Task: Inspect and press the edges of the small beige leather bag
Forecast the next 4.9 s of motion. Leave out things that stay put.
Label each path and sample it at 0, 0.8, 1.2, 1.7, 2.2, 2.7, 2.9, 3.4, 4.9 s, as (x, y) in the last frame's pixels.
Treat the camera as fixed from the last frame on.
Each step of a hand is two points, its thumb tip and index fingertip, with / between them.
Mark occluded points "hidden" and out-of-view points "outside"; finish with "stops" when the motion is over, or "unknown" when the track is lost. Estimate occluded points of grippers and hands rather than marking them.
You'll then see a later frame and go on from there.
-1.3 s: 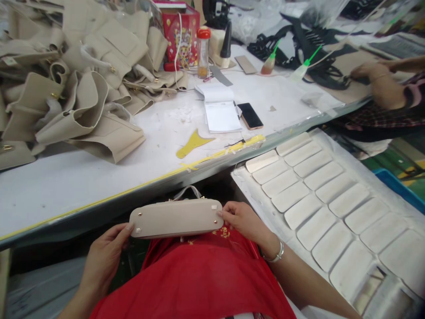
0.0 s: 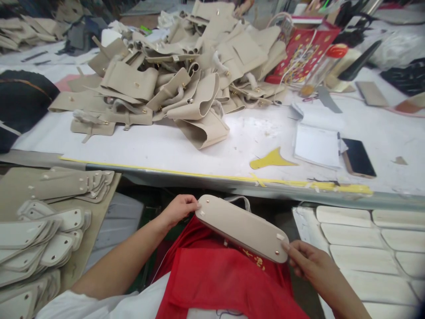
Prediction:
beige studded leather base panel: (242, 228) (238, 226) (242, 228) (240, 226) (241, 229) (237, 226) (237, 227) (237, 224) (231, 224)
small beige leather bag with handle: (238, 232) (249, 218) (253, 219) (250, 218) (237, 242) (234, 237) (233, 237) (231, 216) (226, 214)
left hand: (202, 204)/(197, 210) (277, 269)/(287, 234) (282, 269)/(288, 238) (281, 266)/(288, 237) (201, 202)/(196, 204) (204, 201)/(197, 208) (204, 202)/(196, 209) (202, 203)/(195, 208) (198, 205)/(192, 203)
right hand: (283, 242)/(290, 261) (288, 249)/(294, 263) (291, 250)/(298, 265) (290, 251)/(296, 262) (281, 244)/(290, 260) (275, 242)/(286, 260) (276, 241)/(288, 259) (198, 220)/(206, 195) (202, 224)/(211, 197)

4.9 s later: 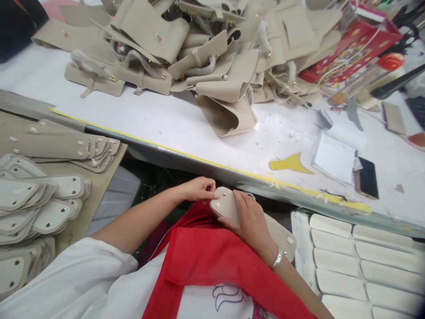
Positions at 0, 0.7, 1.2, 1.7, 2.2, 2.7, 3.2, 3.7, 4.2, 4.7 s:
beige studded leather base panel: (256, 223) (258, 222) (256, 223) (256, 223) (256, 222) (265, 228) (263, 226) (261, 224) (256, 216) (263, 224)
small beige leather bag with handle: (250, 213) (256, 210) (264, 215) (265, 216) (264, 214) (265, 215) (261, 235) (266, 215) (271, 219) (259, 203)
left hand: (221, 198)/(212, 194) (224, 201)/(211, 202) (229, 209)/(212, 206) (233, 210)/(215, 208) (231, 204)/(214, 206) (227, 198)/(212, 203) (245, 206)/(236, 194) (258, 243)/(267, 214) (243, 224)/(248, 199) (244, 223)/(247, 199)
right hand: (221, 218)/(233, 191) (214, 215)/(228, 189) (224, 220)/(240, 196) (229, 222)/(247, 198) (225, 221)/(241, 196) (217, 214)/(231, 187) (305, 257)/(309, 257) (296, 251)/(300, 266) (278, 227)/(288, 244) (305, 238)/(315, 261)

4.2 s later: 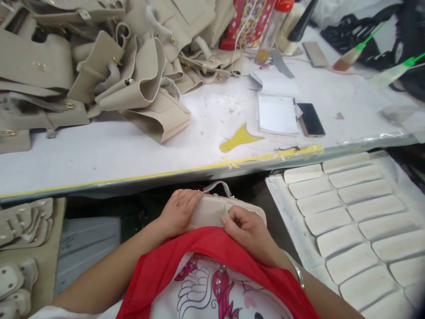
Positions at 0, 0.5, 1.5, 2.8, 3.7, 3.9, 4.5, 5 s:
beige studded leather base panel: (209, 212) (206, 224) (223, 217) (218, 215) (221, 218) (216, 215) (217, 213) (215, 218)
small beige leather bag with handle: (229, 205) (212, 196) (221, 231) (225, 204) (227, 205) (222, 203) (214, 206) (208, 210)
left hand: (205, 223)/(202, 196) (203, 223)/(201, 196) (208, 236)/(206, 200) (257, 242)/(258, 209) (259, 241)/(263, 211) (262, 243)/(264, 210) (173, 210)/(169, 213) (171, 206)/(166, 210)
right hand: (225, 217)/(239, 229) (215, 236)/(233, 254) (263, 225)/(265, 237) (267, 227)/(272, 240) (267, 226)/(273, 240) (265, 225)/(275, 236) (219, 221)/(220, 200) (176, 221)/(179, 195)

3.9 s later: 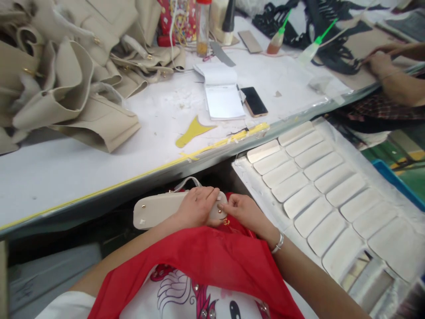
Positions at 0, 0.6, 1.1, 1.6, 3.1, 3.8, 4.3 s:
small beige leather bag with handle: (183, 196) (173, 201) (167, 205) (166, 203) (172, 207) (177, 227) (180, 225)
left hand: (224, 221)/(222, 191) (132, 215)/(131, 219) (129, 212)/(127, 218) (135, 212)/(125, 216) (131, 211)/(125, 217) (138, 214)/(128, 217) (164, 217)/(160, 195)
right hand: (222, 205)/(234, 212) (181, 213)/(179, 193) (140, 225)/(139, 199) (143, 224)/(141, 200) (142, 228)/(146, 203) (168, 206)/(170, 198) (186, 218)/(189, 196)

